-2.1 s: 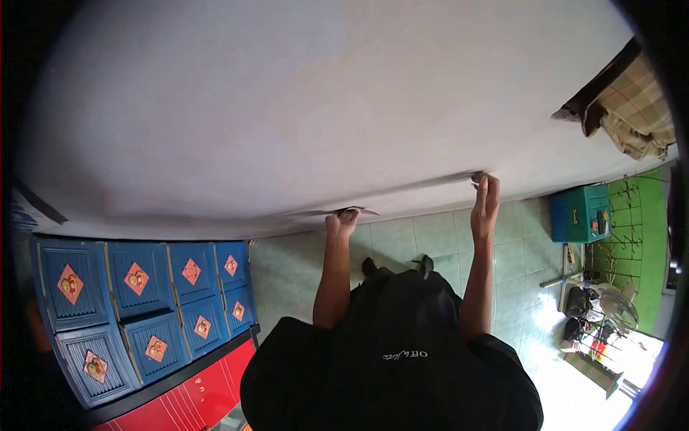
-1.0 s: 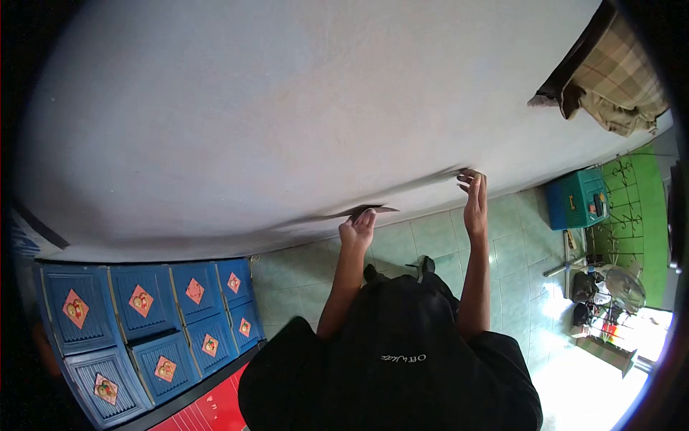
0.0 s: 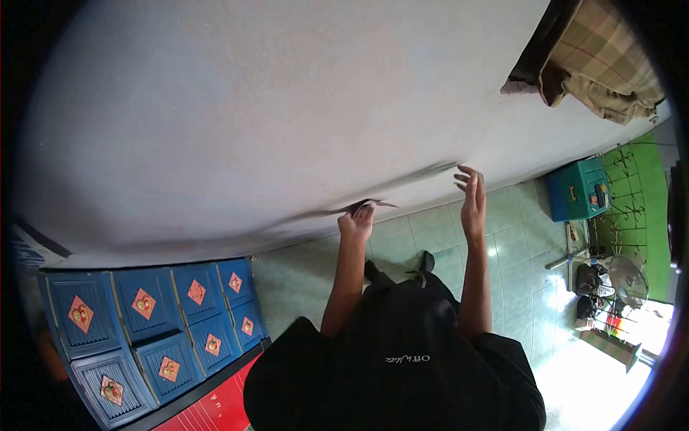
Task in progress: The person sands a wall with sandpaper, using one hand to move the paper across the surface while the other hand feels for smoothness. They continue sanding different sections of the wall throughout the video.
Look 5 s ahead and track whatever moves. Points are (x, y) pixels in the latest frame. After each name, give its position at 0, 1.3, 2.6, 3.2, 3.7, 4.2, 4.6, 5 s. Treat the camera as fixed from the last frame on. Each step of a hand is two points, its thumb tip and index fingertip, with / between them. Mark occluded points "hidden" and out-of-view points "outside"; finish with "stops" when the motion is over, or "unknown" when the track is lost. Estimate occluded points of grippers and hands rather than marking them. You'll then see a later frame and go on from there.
sheet of sandpaper: (370, 204) (380, 198) (387, 195) (393, 197) (411, 187) (416, 190) (397, 193) (423, 189)
left hand: (348, 202)/(357, 196) (357, 201)/(367, 193) (365, 198)/(373, 191) (373, 198)/(379, 191) (387, 191)/(394, 184) (396, 181)/(403, 175) (373, 189)/(378, 179) (398, 180)/(405, 172)

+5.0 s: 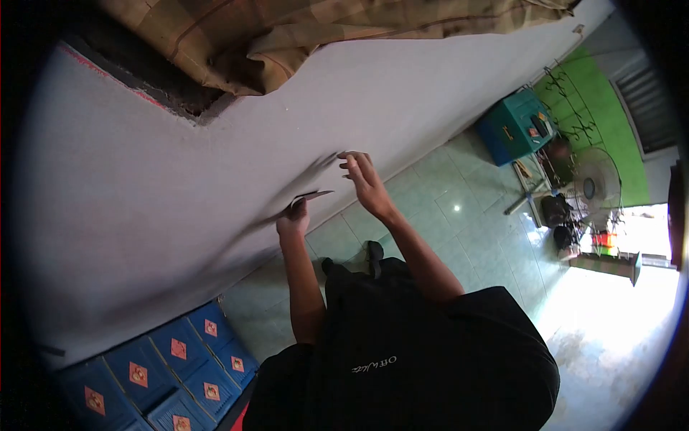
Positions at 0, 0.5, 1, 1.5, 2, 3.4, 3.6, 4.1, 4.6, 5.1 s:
sheet of sandpaper: (309, 197) (308, 204) (290, 214) (285, 206) (265, 183) (153, 165) (248, 193) (215, 213) (159, 236) (124, 275)
left hand: (280, 198)/(285, 188) (278, 204)/(283, 196) (269, 216)/(276, 208) (298, 206)/(289, 199) (296, 165)/(264, 165) (215, 146)/(178, 133) (270, 174)/(244, 164) (238, 190)/(204, 187) (181, 218)/(154, 216) (142, 269)/(122, 263)
right hand: (352, 158)/(341, 154) (345, 159)/(345, 151) (362, 145)/(353, 143) (418, 99)/(423, 81) (404, 93)/(418, 66) (407, 97)/(422, 62) (406, 97)/(422, 62) (385, 103)/(417, 60) (364, 121)/(401, 74) (223, 200)/(243, 134)

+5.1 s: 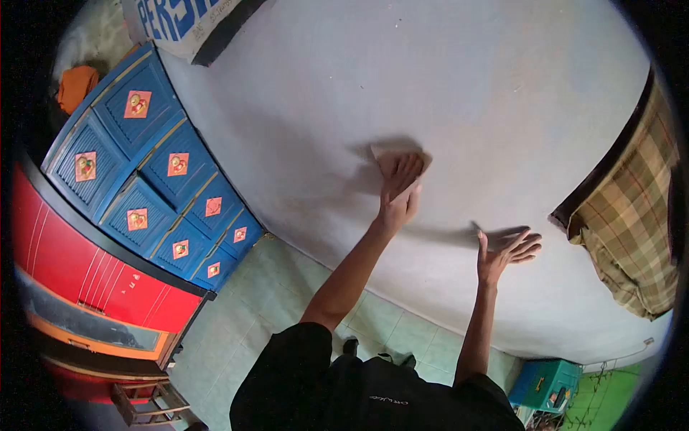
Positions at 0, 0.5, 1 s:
sheet of sandpaper: (401, 165) (400, 168) (400, 188)
left hand: (415, 184)/(419, 165) (416, 192)/(420, 174) (409, 211)/(418, 194)

